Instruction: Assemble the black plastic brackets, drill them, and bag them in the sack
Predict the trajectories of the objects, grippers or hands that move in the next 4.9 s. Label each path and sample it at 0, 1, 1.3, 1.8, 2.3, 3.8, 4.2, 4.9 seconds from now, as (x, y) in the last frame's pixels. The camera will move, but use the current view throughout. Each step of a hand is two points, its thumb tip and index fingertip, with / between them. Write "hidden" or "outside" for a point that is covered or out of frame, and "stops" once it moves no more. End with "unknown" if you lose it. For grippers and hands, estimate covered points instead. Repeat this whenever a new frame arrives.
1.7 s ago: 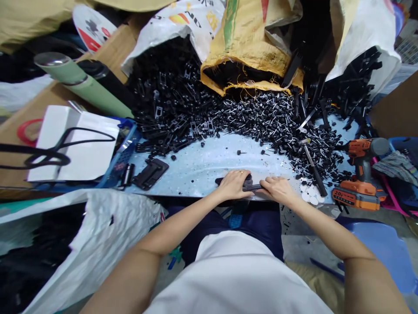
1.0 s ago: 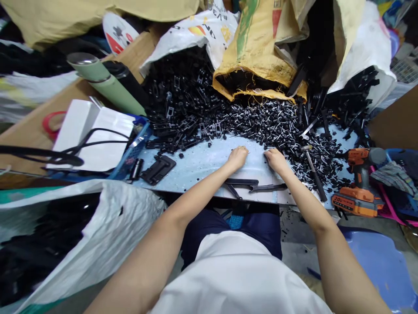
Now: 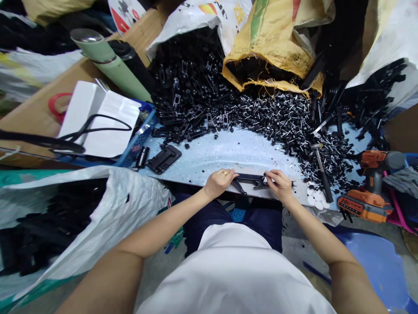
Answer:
black plastic bracket: (249, 178) (259, 182) (265, 210) (257, 160) (247, 146) stops
black plastic bracket: (313, 72) (313, 72) (313, 72) (313, 72) hidden (258, 167) (251, 173) (247, 175)
left hand: (235, 175)/(237, 172) (257, 194)/(259, 176) (257, 194)/(252, 198) (261, 167)/(256, 149) (221, 117)/(218, 116) (251, 167)/(256, 155) (238, 171)/(237, 161) (252, 179)/(256, 172)
right hand: (268, 177)/(262, 174) (264, 189)/(264, 179) (281, 205)/(278, 204) (277, 106)/(278, 101) unknown

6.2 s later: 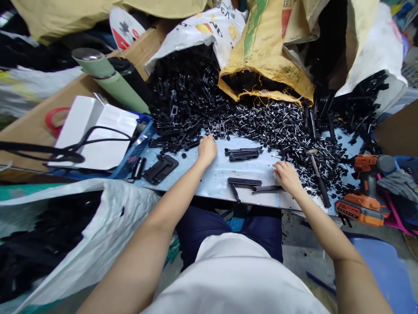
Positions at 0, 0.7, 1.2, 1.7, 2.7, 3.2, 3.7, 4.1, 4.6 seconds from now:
black plastic bracket: (245, 182) (245, 182) (246, 182) (253, 185) (248, 173) (244, 154) stops
black plastic bracket: hidden hidden hidden hidden hidden hidden (245, 106) (255, 167) (256, 174)
left hand: (216, 143)/(218, 141) (231, 172)/(226, 177) (234, 176)/(230, 175) (248, 196)/(252, 182) (257, 182)/(256, 167) (224, 126)/(219, 119) (196, 96)/(191, 96) (235, 178)/(235, 176) (248, 182)/(250, 175)
right hand: (273, 171)/(271, 168) (273, 166)/(272, 165) (260, 180)/(260, 184) (260, 191)/(258, 183) (269, 126)/(269, 123) (249, 83)/(247, 85) (241, 90)/(238, 96) (252, 167)/(250, 160) (252, 179)/(247, 166)

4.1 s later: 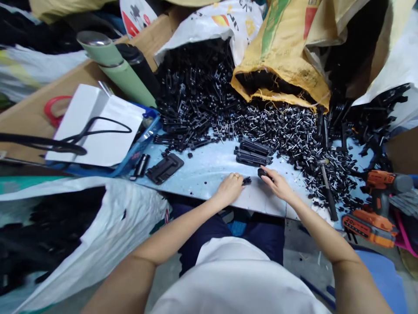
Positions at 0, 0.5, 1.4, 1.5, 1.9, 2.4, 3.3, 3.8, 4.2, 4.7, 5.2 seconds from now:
black plastic bracket: (265, 175) (265, 184) (266, 182) (265, 183) (261, 187) (256, 189) (252, 194) (251, 196) (254, 190) stops
short black plastic lever: (246, 181) (252, 187) (259, 185) hidden hidden hidden hidden hidden (244, 200) stops
long black plastic arm: hidden hidden hidden hidden hidden (323, 117) (272, 203) (272, 203) (275, 200) stops
left hand: (241, 184)/(241, 182) (256, 192)/(259, 183) (260, 187)/(265, 174) (259, 186)/(265, 173) (255, 180)/(259, 172) (252, 189)/(262, 187) (269, 211)/(266, 191) (267, 208)/(264, 195) (262, 177)/(260, 169) (222, 139)/(225, 140) (239, 182)/(243, 182)
right hand: (261, 176)/(258, 167) (262, 190)/(256, 174) (264, 190)/(262, 170) (262, 190)/(262, 170) (256, 187)/(256, 169) (318, 124)/(329, 118) (271, 205)/(277, 202) (273, 206)/(277, 201) (276, 203)/(281, 198) (280, 160)/(277, 160) (276, 185)/(276, 184)

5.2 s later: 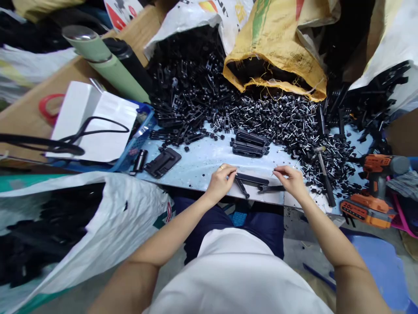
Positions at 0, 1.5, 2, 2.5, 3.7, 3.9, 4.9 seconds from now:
black plastic bracket: (252, 179) (260, 184) (260, 186) (261, 187) (250, 158) (247, 161) (247, 161)
black plastic bracket: hidden hidden hidden hidden (336, 97) (328, 110) (282, 180)
long black plastic arm: (273, 188) (278, 187) (275, 189) (287, 187) hidden hidden hidden
left hand: (236, 171)/(240, 170) (263, 194)/(261, 179) (258, 178)/(249, 179) (259, 176)/(247, 180) (254, 165)/(256, 158) (240, 144)/(238, 137) (203, 145)/(196, 146)
right hand: (273, 172)/(273, 172) (268, 192)/(263, 183) (271, 196)/(281, 188) (258, 192)/(264, 182) (327, 107)/(330, 105) unknown

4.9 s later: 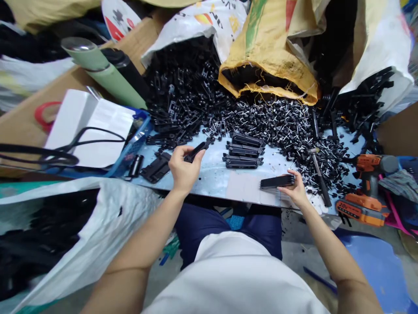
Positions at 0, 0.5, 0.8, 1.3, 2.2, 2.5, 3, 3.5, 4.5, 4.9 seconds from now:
black plastic bracket: (278, 181) (270, 184) (268, 185) (268, 180) (264, 174) (260, 182) (254, 183) (254, 184) (256, 183) (259, 183)
short black plastic lever: (197, 151) (245, 185) (255, 176) (252, 177) (257, 175) hidden hidden hidden hidden (247, 191)
long black plastic arm: hidden hidden hidden hidden hidden hidden (327, 115) (284, 191) (287, 194) (287, 196)
left hand: (198, 149)/(191, 150) (245, 190)/(250, 189) (253, 178)/(256, 173) (255, 178)/(258, 169) (257, 176)/(264, 165) (245, 176)/(246, 164) (253, 183)/(258, 175) (266, 177)/(266, 175) (274, 187)/(273, 175) (276, 144)/(277, 147)
right hand: (278, 188)/(284, 174) (264, 187)/(262, 178) (271, 170)/(263, 166) (262, 173)/(255, 164) (259, 179)/(261, 160) (265, 161)/(265, 150) (313, 128)/(316, 119) (271, 197)/(270, 191) (276, 195)/(279, 192) (294, 162)/(292, 157)

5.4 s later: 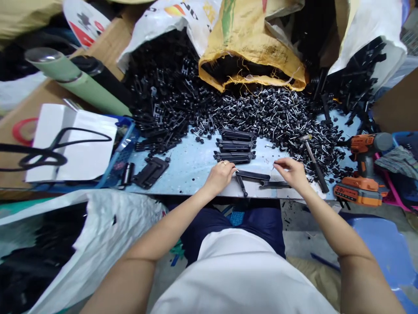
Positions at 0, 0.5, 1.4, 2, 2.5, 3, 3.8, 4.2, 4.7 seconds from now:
black plastic bracket: (253, 175) (254, 176) (261, 180) (250, 211) (237, 165) (229, 168) stops
black plastic bracket: hidden hidden hidden hidden hidden hidden (263, 178) (260, 180) (249, 174)
short black plastic lever: hidden hidden hidden hidden hidden hidden (211, 147) (244, 171) (242, 176)
left hand: (235, 168)/(235, 170) (236, 174)/(241, 170) (261, 182)/(254, 175) (242, 235)/(258, 193) (243, 172)/(241, 157) (213, 121)/(209, 122) (217, 152)/(215, 142) (240, 175)/(246, 163) (241, 179)/(244, 165)
right hand: (275, 163)/(274, 163) (272, 175)/(268, 175) (271, 189)/(282, 181) (253, 187)/(244, 172) (310, 83)/(317, 79) (311, 84)/(312, 86) (265, 184)/(262, 170) (256, 171)/(250, 163) (249, 179)/(245, 160)

